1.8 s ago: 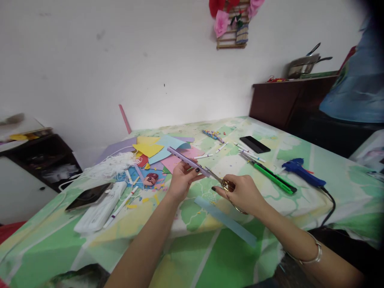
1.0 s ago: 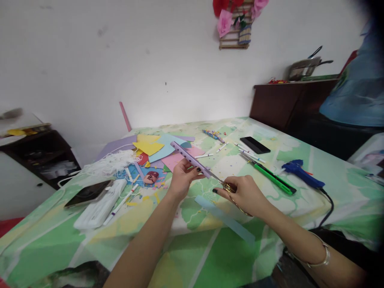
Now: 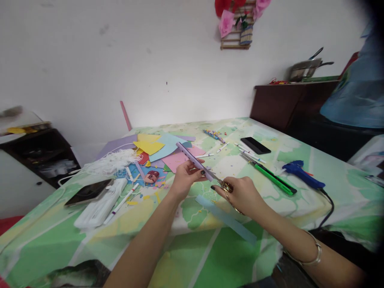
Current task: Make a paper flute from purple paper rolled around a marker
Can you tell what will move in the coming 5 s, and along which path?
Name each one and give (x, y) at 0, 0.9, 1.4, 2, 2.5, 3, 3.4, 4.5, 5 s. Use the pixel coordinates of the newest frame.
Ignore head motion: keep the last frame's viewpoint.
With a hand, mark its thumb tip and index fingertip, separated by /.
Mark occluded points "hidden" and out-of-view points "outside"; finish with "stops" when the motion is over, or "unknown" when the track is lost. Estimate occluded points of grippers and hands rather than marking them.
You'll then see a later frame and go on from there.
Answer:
purple paper flute tube: (194, 162) (198, 164) (199, 165) (198, 165) (200, 166) stops
gold-handled scissors: (222, 183) (218, 183) (218, 181) (217, 181) (216, 181) (216, 180) (214, 181) (215, 181) (214, 177)
left hand: (207, 171)/(204, 163) (213, 178)/(209, 167) (216, 180)/(212, 168) (215, 179)/(211, 168) (218, 184)/(215, 173) (218, 184)/(215, 174) (214, 187)/(219, 175) (214, 189)/(217, 183) (223, 195)/(211, 160)
right hand: (215, 186)/(226, 193) (206, 190)/(220, 188) (206, 189)/(221, 188) (205, 189)/(220, 187) (205, 187)/(219, 186) (205, 185)/(217, 185) (203, 184)/(215, 174) (208, 180)/(214, 177) (207, 179)/(218, 181)

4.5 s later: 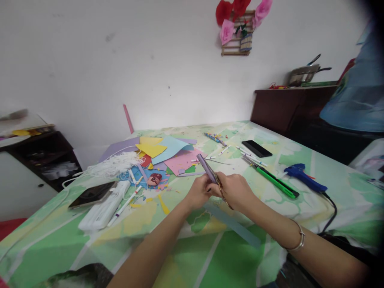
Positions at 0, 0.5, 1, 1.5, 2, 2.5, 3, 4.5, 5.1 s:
purple paper flute tube: (208, 170) (206, 169) (208, 171) (208, 172) (209, 172) (215, 176) (212, 173) (180, 158) (180, 158)
gold-handled scissors: (218, 183) (217, 180) (218, 183) (216, 183) (218, 181) (231, 159) (230, 155) (206, 170) (207, 171)
left hand: (217, 192)/(220, 185) (227, 197)/(214, 163) (227, 196)/(219, 166) (227, 199)/(224, 173) (223, 198)/(221, 164) (218, 189)/(222, 170) (213, 175)/(220, 175) (186, 158)/(184, 159) (186, 158)/(185, 158)
right hand: (211, 182)/(217, 180) (210, 181)/(221, 184) (210, 179)/(220, 182) (212, 181)/(218, 182) (206, 182)/(216, 184) (220, 156)/(224, 172) (224, 149)/(221, 156) (203, 177)/(204, 176) (201, 179)/(206, 176)

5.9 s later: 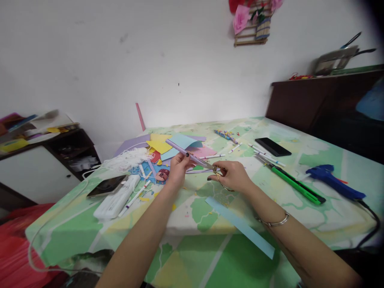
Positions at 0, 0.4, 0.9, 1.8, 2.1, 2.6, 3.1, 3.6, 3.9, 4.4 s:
right hand: (208, 177)/(213, 170) (209, 177)/(214, 173) (208, 177)/(215, 173) (208, 175)/(217, 174) (207, 177)/(215, 172) (207, 175)/(217, 174) (206, 175)/(215, 174) (206, 175)/(217, 175) (205, 176)/(215, 174) (205, 177)/(214, 178)

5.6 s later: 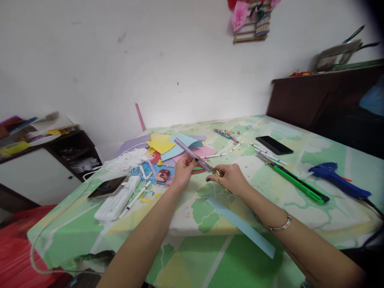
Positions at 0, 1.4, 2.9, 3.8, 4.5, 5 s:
left hand: (200, 158)/(198, 158) (205, 164)/(202, 161) (199, 160)/(196, 157) (194, 156)/(191, 154) (195, 157)/(191, 156) (197, 159)/(193, 156)
right hand: (206, 176)/(216, 179) (210, 171)/(212, 175) (218, 173)/(212, 161) (222, 167)/(213, 161) (221, 168)/(213, 163) (219, 169)/(213, 164)

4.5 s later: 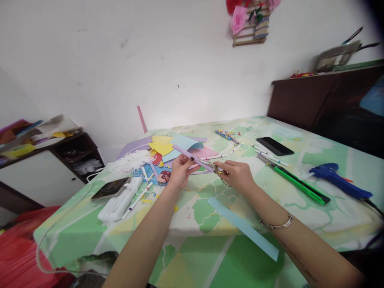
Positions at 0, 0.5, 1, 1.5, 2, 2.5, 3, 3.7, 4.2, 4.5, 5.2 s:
purple paper flute tube: (193, 158) (195, 159) (195, 160) (195, 160) (195, 160) (193, 166) (217, 176) (215, 170) (218, 168) (216, 170) (220, 165)
gold-handled scissors: (218, 169) (218, 170) (218, 171) (216, 171) (215, 171) (233, 161) (254, 167) stops
left hand: (196, 159)/(192, 157) (198, 161)/(193, 157) (199, 161)/(194, 158) (200, 161)/(196, 158) (200, 161)/(196, 159) (202, 165)/(203, 162) (215, 173)/(220, 172) (220, 174)/(219, 172) (221, 181)/(222, 179) (220, 182)/(220, 180) (222, 187)/(222, 181)
right hand: (221, 169)/(214, 164) (219, 170)/(213, 165) (217, 172)/(213, 166) (212, 177)/(211, 164) (210, 177)/(210, 166) (234, 164)/(230, 164) (219, 162)/(221, 160) (215, 168)/(214, 164) (218, 166)/(216, 162) (216, 167)/(215, 164) (219, 165)/(218, 161)

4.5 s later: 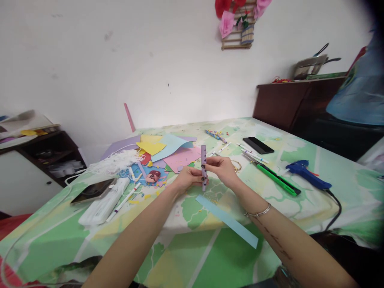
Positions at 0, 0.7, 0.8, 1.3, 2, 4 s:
purple paper flute tube: (204, 168) (208, 164) (208, 163) (210, 164) (213, 165) (200, 160)
left hand: (207, 179)/(208, 177) (210, 184)/(210, 179) (209, 184)/(210, 179) (210, 185)/(209, 179) (210, 186)/(210, 182) (206, 172)/(202, 166)
right hand: (204, 166)/(203, 163) (206, 163)/(206, 160) (207, 163)/(205, 160) (210, 157)/(209, 158) (215, 153)/(213, 151) (235, 141)/(234, 129)

